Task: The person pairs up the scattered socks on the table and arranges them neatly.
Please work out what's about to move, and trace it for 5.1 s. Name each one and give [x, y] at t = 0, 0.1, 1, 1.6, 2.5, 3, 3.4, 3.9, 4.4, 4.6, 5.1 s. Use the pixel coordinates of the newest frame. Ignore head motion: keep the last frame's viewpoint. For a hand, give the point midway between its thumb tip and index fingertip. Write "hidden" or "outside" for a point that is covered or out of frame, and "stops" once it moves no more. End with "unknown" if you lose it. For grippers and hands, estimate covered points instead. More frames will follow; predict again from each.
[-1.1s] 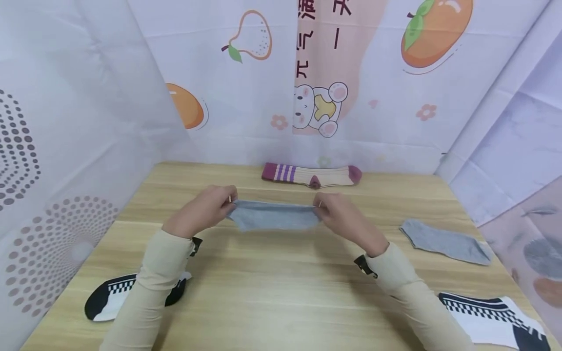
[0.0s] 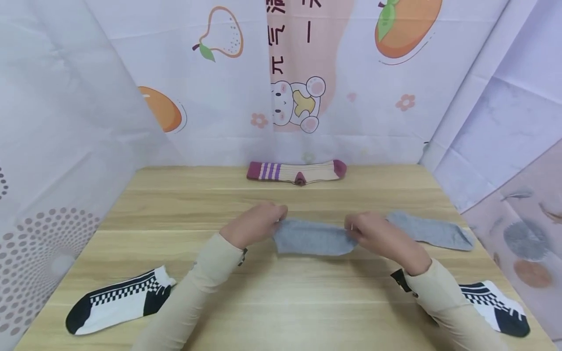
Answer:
gray ankle sock: [314, 239] [314, 241] [322, 252] stops
gray ankle sock: [432, 231] [432, 231] [432, 231] [432, 231] [432, 231] [432, 231] [433, 231] [431, 229] [424, 224] [421, 221] [410, 216]
left hand: [279, 225] [280, 228] [271, 227] [295, 226] [359, 212] [384, 215] [394, 214] [393, 217] [380, 216] [375, 215] [362, 213]
right hand: [349, 235] [349, 235] [351, 235] [374, 218] [441, 208] [459, 221] [462, 234] [463, 231] [463, 218] [459, 216] [447, 210]

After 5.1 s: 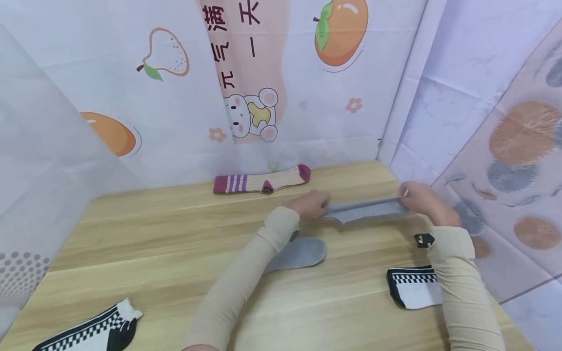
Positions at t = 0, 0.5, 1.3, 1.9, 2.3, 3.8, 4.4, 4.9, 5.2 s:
gray ankle sock: [364, 210] [341, 213] [302, 224] [274, 243] [269, 250] [270, 240] [266, 215] [264, 199] [263, 199]
left hand: [324, 212] [301, 217] [266, 228] [237, 247] [241, 246] [259, 253] [255, 225] [253, 208] [253, 204]
right hand: [400, 200] [379, 201] [349, 212] [319, 232] [307, 243] [286, 249] [279, 220] [275, 204] [273, 204]

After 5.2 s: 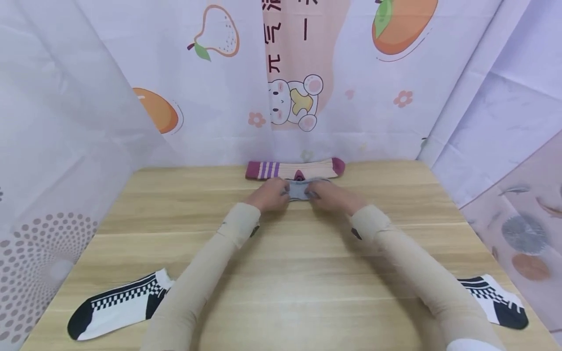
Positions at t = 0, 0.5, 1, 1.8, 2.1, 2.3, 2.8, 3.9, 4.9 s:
black and white checkered sock: [119, 306] [119, 306] [119, 306] [119, 306] [119, 308] [114, 316] [121, 321] [152, 307] [212, 281]
left hand: [286, 195] [270, 214] [218, 239] [121, 289] [93, 311] [83, 317] [84, 323] [117, 319] [177, 290]
right hand: [307, 196] [287, 215] [237, 237] [168, 278] [155, 297] [153, 302] [158, 297] [195, 280] [250, 262]

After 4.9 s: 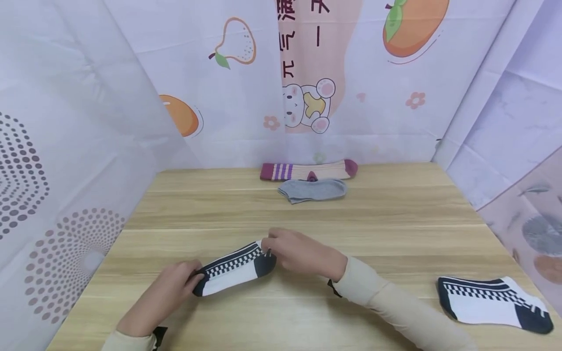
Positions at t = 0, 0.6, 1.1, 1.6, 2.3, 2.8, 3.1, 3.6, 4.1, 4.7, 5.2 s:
black and white checkered sock: [233, 269] [274, 254] [311, 232] [324, 226] [312, 237] [324, 230] stops
black and white checkered sock: [492, 302] [492, 302] [492, 302] [492, 302] [492, 302] [492, 302] [492, 302] [492, 302] [492, 302] [475, 302] [468, 305]
left hand: [198, 281] [233, 264] [264, 244] [281, 233] [283, 240] [290, 230] [316, 229] [349, 235] [396, 254] [426, 279] [432, 282]
right hand: [266, 255] [303, 248] [334, 231] [348, 227] [344, 239] [347, 235] [361, 237] [420, 246] [476, 275] [480, 288] [474, 290]

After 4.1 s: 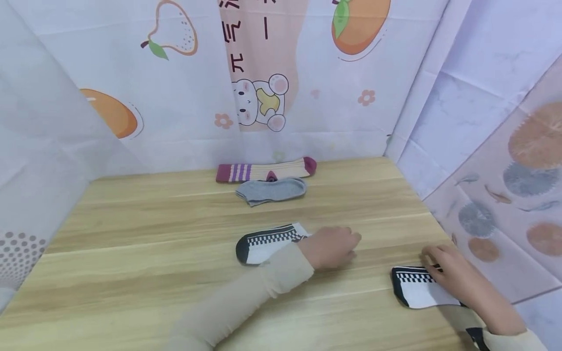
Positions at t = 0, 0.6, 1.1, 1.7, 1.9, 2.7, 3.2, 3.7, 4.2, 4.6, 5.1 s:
black and white checkered sock: [430, 289] [421, 289] [415, 294] [417, 294] [415, 293] [412, 285] [406, 276] [398, 269] [365, 263] [324, 258] [280, 255]
left hand: [353, 251] [381, 273] [386, 275] [384, 272] [386, 272] [372, 271] [367, 260] [357, 254] [329, 249] [295, 247] [258, 247]
right hand: [424, 264] [427, 275] [422, 278] [439, 283] [439, 282] [443, 273] [440, 266] [432, 259] [402, 253] [366, 245] [326, 238]

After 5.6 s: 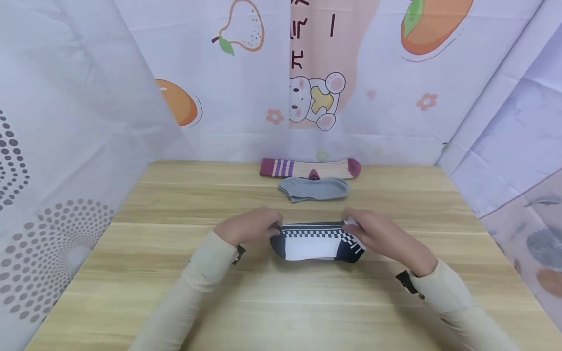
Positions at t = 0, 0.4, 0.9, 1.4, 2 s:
left hand: [277, 236] [276, 238] [291, 229] [305, 268] unknown
right hand: [343, 228] [337, 230] [330, 235] [321, 262] unknown

